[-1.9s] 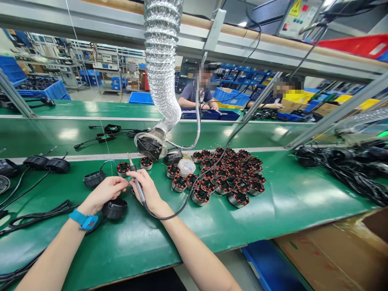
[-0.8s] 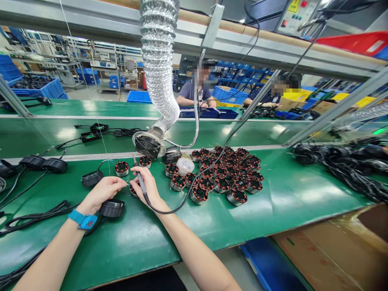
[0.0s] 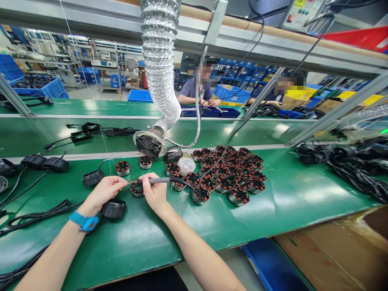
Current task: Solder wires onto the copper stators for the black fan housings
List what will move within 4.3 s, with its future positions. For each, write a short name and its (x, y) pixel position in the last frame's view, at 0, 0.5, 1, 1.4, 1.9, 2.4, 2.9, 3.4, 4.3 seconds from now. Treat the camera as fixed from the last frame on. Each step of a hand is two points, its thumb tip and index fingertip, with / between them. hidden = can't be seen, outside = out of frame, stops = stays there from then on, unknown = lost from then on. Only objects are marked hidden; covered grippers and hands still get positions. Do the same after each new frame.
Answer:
soldering iron: (153, 180) (153, 181) (158, 178) (156, 179) (145, 183) (135, 182) (137, 185) (134, 188) (154, 180)
black fan housing with cord: (113, 209) (113, 209) (113, 208) (113, 208) (113, 209) (113, 211) (114, 215) stops
right hand: (145, 176)/(139, 180) (145, 176)/(139, 181) (149, 173)/(143, 177) (149, 174)/(143, 178) (137, 178)/(133, 171) (130, 181)/(123, 171) (135, 186)/(127, 176) (134, 189)/(123, 180) (145, 175)/(141, 174)

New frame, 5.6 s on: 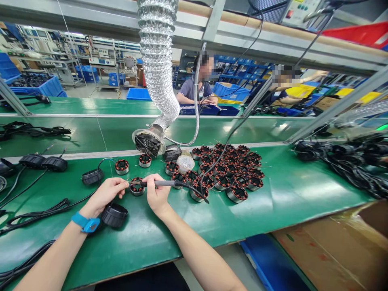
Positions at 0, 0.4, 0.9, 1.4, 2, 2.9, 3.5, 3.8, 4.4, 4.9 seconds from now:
soldering iron: (158, 184) (155, 184) (158, 184) (156, 183) (138, 182) (144, 180) (142, 181) stops
black fan housing with cord: (114, 215) (114, 215) (114, 216) (114, 215) (114, 215) (108, 202) (112, 211) (112, 210) (111, 206) (113, 204)
left hand: (133, 183)/(126, 191) (133, 183)/(126, 190) (133, 183)/(126, 191) (133, 183)/(126, 191) (132, 183)/(126, 191) (122, 190)/(118, 192) (132, 186)/(126, 192) (132, 184)/(125, 192) (129, 180)/(126, 186) (129, 181)/(125, 186)
right hand: (150, 177)/(142, 183) (147, 178)/(140, 184) (150, 177)/(142, 183) (147, 176)/(140, 179) (130, 194)/(128, 170) (134, 190)/(133, 168) (132, 192)/(131, 170) stops

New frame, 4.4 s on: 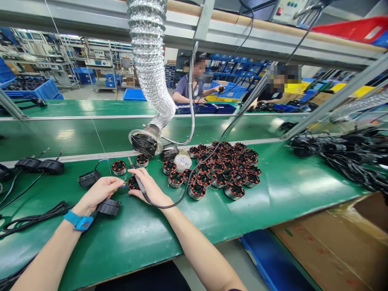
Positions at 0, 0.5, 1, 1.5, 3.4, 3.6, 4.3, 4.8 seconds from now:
soldering iron: (138, 182) (138, 182) (138, 182) (137, 183) (153, 171) (147, 177) (141, 179) (140, 179)
copper-wound stator: (133, 184) (133, 185) (133, 184) (130, 185) (85, 126) stops
black fan housing with cord: (109, 207) (107, 208) (113, 207) (98, 214) (118, 118) (56, 134) stops
black fan housing with cord: (89, 179) (89, 179) (89, 179) (89, 179) (111, 116) (53, 125) stops
left hand: (126, 180)/(124, 187) (126, 181)/(123, 187) (127, 179)/(124, 185) (122, 176)/(121, 181) (112, 127)/(109, 128) (106, 149)/(95, 153) (70, 123)/(60, 100) (9, 193)/(10, 197)
right hand: (130, 193)/(128, 170) (129, 193)/(128, 171) (129, 193)/(127, 171) (126, 194)/(127, 171) (150, 173)/(146, 164) (142, 174)/(138, 164) (143, 175)/(132, 169) (142, 176)/(131, 169)

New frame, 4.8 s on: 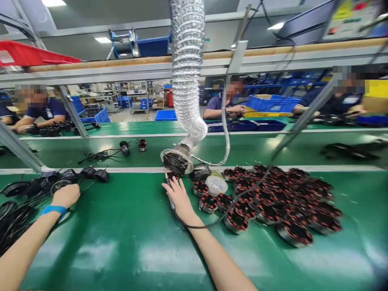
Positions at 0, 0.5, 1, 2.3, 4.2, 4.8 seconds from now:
soldering iron: (170, 196) (172, 185) (178, 211) (174, 199) (178, 197) (180, 196)
copper-wound stator: (173, 178) (175, 177) (169, 209) (164, 196) (170, 195) (170, 195)
black fan housing with cord: (102, 175) (117, 191) (143, 222) (143, 222) (143, 222) (142, 216)
black fan housing with cord: (89, 172) (108, 186) (124, 259) stops
left hand: (77, 190)/(76, 194) (99, 202)/(103, 201) (127, 203)/(130, 206) (157, 198)/(152, 202) (161, 199)/(155, 208) (160, 206)/(158, 211)
right hand: (173, 193)/(163, 184) (174, 187)/(166, 180) (170, 216)/(168, 202) (162, 204)/(164, 191) (166, 201)/(168, 189) (168, 202)/(170, 188)

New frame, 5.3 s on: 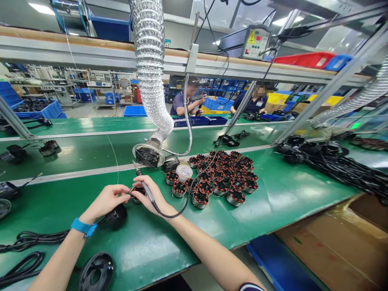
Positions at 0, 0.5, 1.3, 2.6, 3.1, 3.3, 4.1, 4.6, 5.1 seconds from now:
soldering iron: (146, 188) (144, 188) (144, 188) (153, 186) (154, 189) (153, 191) (156, 189) (154, 189) (140, 189)
left hand: (132, 196)/(132, 196) (128, 194)/(126, 206) (131, 192)/(131, 197) (130, 191)/(126, 196) stops
right hand: (133, 193)/(134, 181) (128, 194)/(132, 184) (130, 192)/(133, 181) (145, 182)/(140, 177) (144, 185)/(138, 189) (143, 187)/(137, 189) (146, 184)/(139, 187) (145, 185)/(139, 187) (134, 188)/(129, 178)

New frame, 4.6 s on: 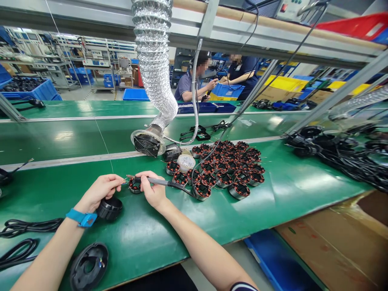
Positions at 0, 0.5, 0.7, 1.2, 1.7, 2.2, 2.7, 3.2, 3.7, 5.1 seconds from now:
soldering iron: (153, 180) (137, 179) (132, 181) (133, 181) (138, 179) (141, 180) (154, 183) (156, 179) (156, 179) (131, 186)
right hand: (142, 176)/(136, 177) (130, 178)/(125, 168) (128, 180)/(119, 170) (130, 181)/(121, 171) (132, 180)/(127, 167) (135, 177)/(130, 168) (141, 178)/(137, 181) (145, 175)/(139, 178) (145, 175)/(139, 177) (128, 190)/(121, 175)

